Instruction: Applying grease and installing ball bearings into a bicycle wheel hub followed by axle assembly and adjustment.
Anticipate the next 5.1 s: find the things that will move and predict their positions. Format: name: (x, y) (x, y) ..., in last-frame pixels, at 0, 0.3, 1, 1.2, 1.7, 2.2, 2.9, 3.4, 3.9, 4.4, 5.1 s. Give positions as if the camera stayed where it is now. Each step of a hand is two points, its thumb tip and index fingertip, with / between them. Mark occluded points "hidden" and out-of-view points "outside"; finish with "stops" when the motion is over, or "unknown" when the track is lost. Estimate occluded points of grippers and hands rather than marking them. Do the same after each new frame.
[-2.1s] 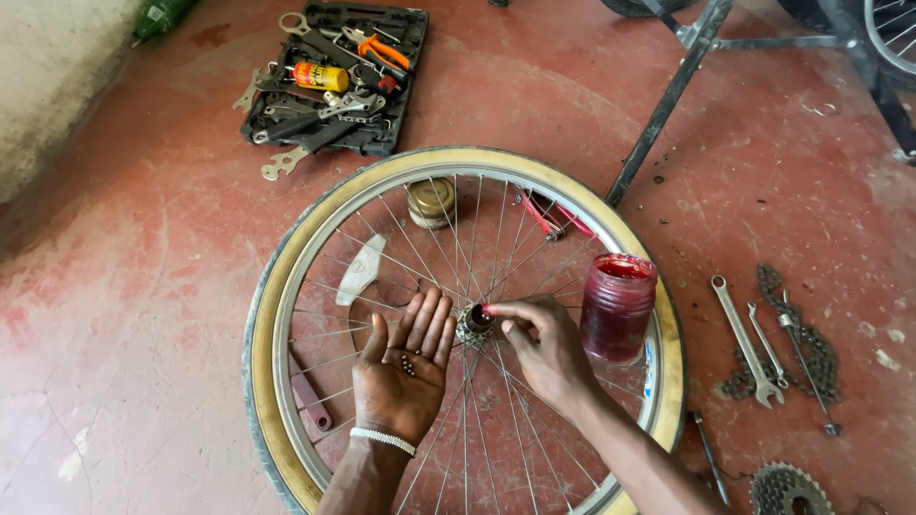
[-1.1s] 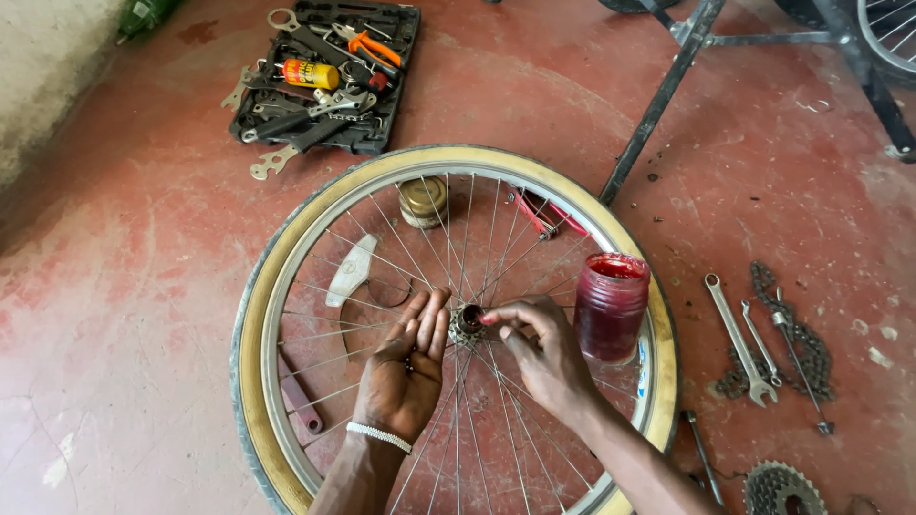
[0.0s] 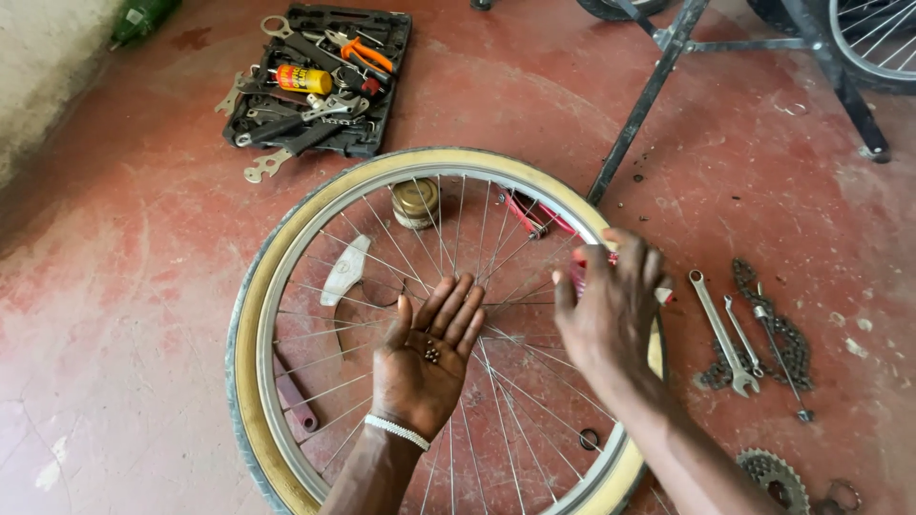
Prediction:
small steel ball bearings: (431, 352) (473, 344) (466, 350) (457, 345) (448, 346) (411, 346) (400, 363) (408, 364) (403, 364) (416, 343) (416, 353)
left hand: (399, 297)/(449, 279) (426, 285)/(498, 270) (404, 294)/(484, 271) (390, 292)/(472, 266) (385, 295)/(465, 271) (349, 299)/(421, 271) (342, 320)/(407, 295) (350, 318)/(415, 296) (348, 318)/(411, 294) (350, 303)/(420, 271) (364, 304)/(427, 277)
right hand: (553, 278)/(570, 263) (561, 278)/(607, 258) (528, 305)/(527, 290) (496, 346)/(474, 334) (483, 359)/(459, 346) (502, 334)/(491, 318) (483, 337)/(465, 309) (485, 341)/(463, 315) (474, 343)/(462, 310) (459, 355)/(433, 330) (448, 355)/(439, 335)

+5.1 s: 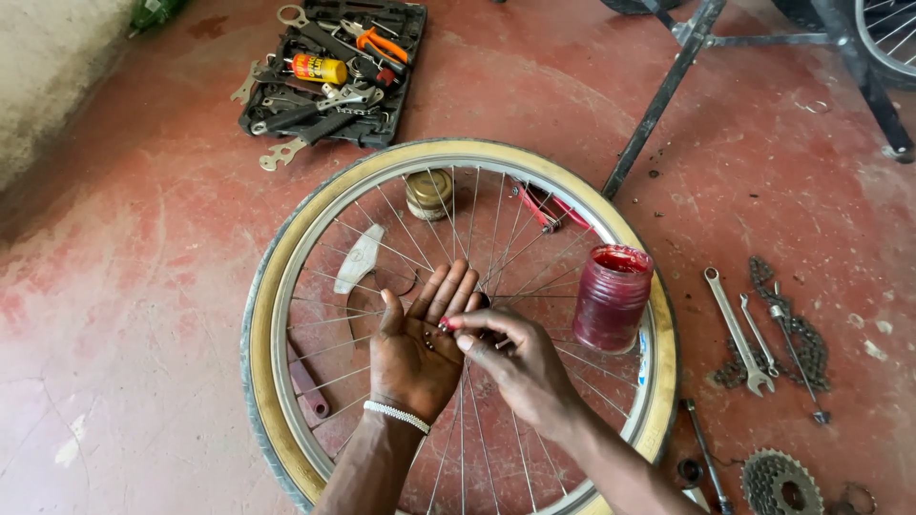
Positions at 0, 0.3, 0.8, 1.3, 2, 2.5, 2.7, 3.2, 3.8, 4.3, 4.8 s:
small steel ball bearings: (428, 340) (404, 348) hidden hidden hidden (484, 316) (521, 311) (525, 324) (500, 325) (482, 324) (396, 338)
left hand: (377, 291)/(440, 266) (367, 297)/(415, 280) (414, 317)/(432, 327) (407, 321)/(429, 325) (403, 310)/(421, 305) (463, 267)/(497, 248) (481, 254)/(536, 244) (471, 262)/(545, 254) (437, 270)/(515, 254) (421, 272)/(498, 254) (338, 293)/(405, 268)
right hand: (460, 343)/(451, 323) (501, 316)/(494, 292) (482, 341)/(486, 303) (427, 335)/(467, 301) (440, 348)/(468, 296) (574, 285)/(591, 258) (588, 279)/(604, 261) (601, 271)/(611, 282) (559, 307)/(546, 289) (532, 327)/(512, 314) (518, 308)/(497, 289)

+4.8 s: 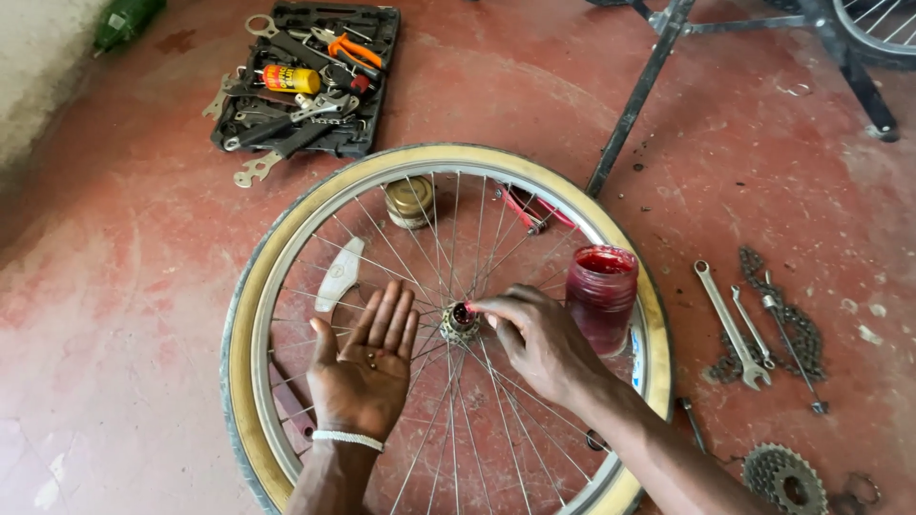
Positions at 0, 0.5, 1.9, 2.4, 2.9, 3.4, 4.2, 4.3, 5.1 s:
small steel ball bearings: (371, 362) (385, 359) (393, 359) (401, 356) (414, 364) (397, 369) (400, 373) (400, 371) (422, 354)
left hand: (307, 319)/(378, 288) (326, 313)/(395, 292) (330, 314)/(403, 288) (325, 315)/(406, 280) (346, 312)/(422, 287) (336, 317)/(405, 293) (345, 317)/(408, 298) (346, 317)/(408, 298) (349, 305)/(426, 276)
right hand: (497, 323)/(474, 304) (507, 332)/(470, 310) (466, 349)/(458, 320) (451, 354)/(431, 333) (451, 362)/(433, 344) (502, 326)/(486, 301) (490, 337)/(490, 325) (491, 337)/(487, 322) (472, 367)/(443, 344)

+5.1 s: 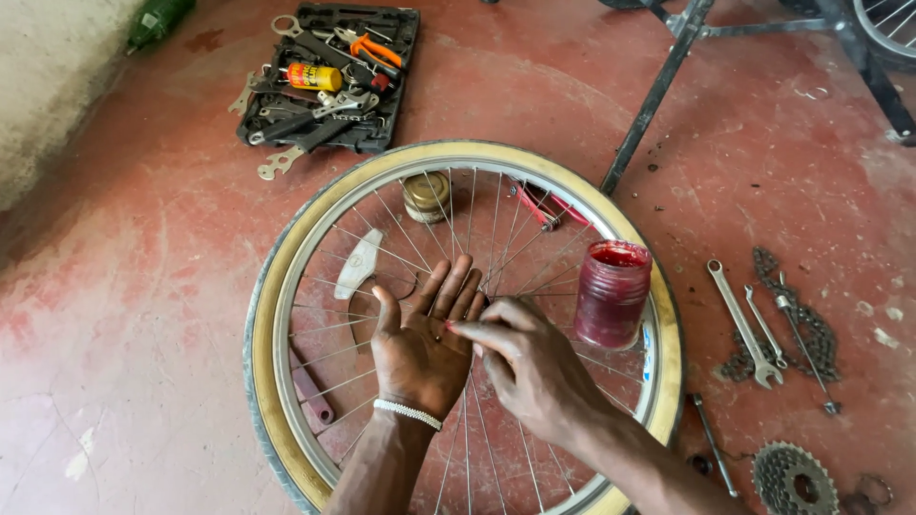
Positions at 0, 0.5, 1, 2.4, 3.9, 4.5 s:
small steel ball bearings: (438, 338) (452, 332) (458, 329) hidden hidden hidden
left hand: (369, 288)/(443, 262) (385, 287)/(455, 267) (382, 281)/(457, 258) (347, 292)/(414, 267) (357, 319)/(403, 310) (359, 321)/(405, 311)
right hand: (487, 351)/(459, 328) (473, 349)/(460, 329) (578, 278)/(602, 267) (511, 320)/(499, 288) (483, 333)/(528, 286) (487, 316)/(475, 259)

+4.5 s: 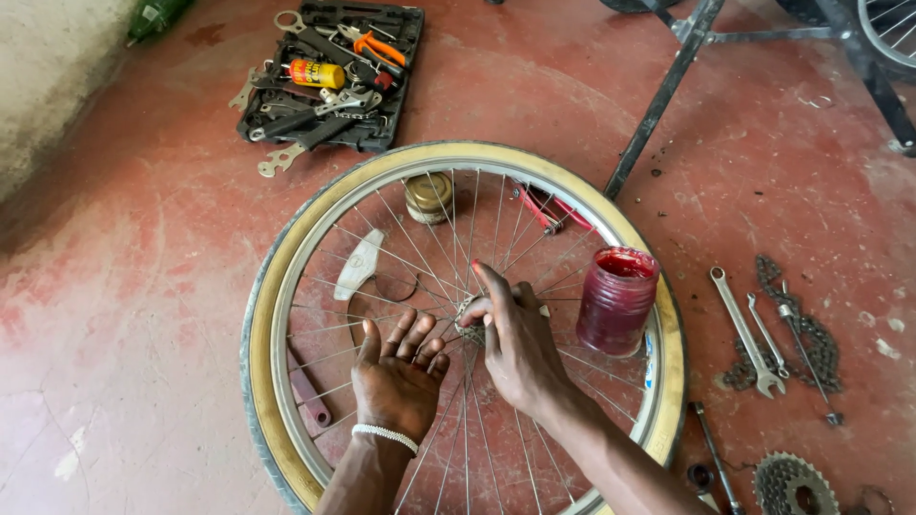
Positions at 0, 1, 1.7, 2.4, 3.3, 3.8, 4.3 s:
left hand: (361, 323)/(408, 313) (443, 338)/(447, 309) (472, 366)/(458, 313) stops
right hand: (492, 321)/(481, 263) (501, 362)/(496, 286) (532, 319)/(485, 267) (517, 330)/(502, 269) (486, 356)/(521, 296) (483, 346)/(519, 286) (504, 341)/(533, 281)

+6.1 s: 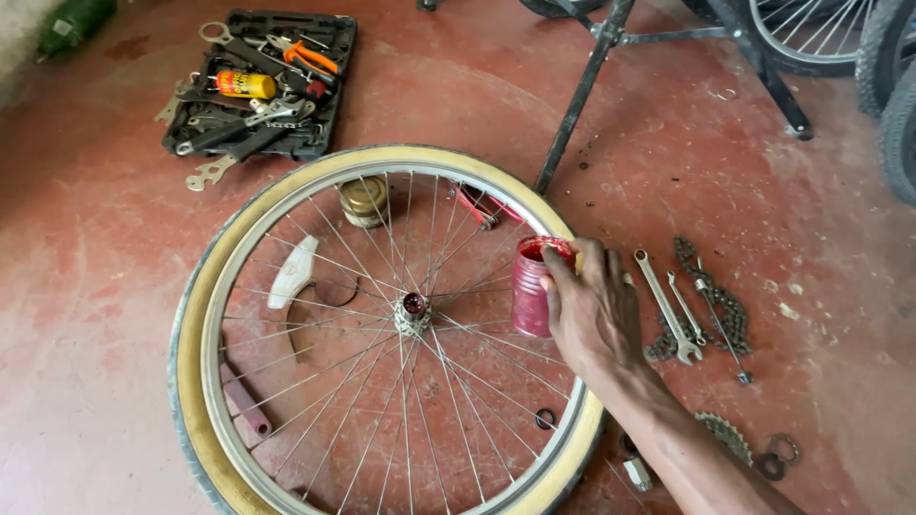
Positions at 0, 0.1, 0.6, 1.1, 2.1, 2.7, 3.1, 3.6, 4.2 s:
black cloth rag: hidden (576, 500) (500, 333) (453, 385) (476, 374) (499, 408) (494, 415) (471, 433) (490, 448)
dark steel hub axle: (635, 424) (635, 424) (635, 424) (635, 424) (635, 424) (635, 424) (635, 424) (643, 402) (518, 343)
right hand: (551, 284)/(549, 252) (557, 285)/(548, 255) (544, 295)/(542, 270) (462, 396)/(437, 371) (453, 376)/(460, 372) (519, 370)/(514, 408) (511, 404)/(518, 409) (643, 408)/(657, 417) (528, 343)/(520, 350)

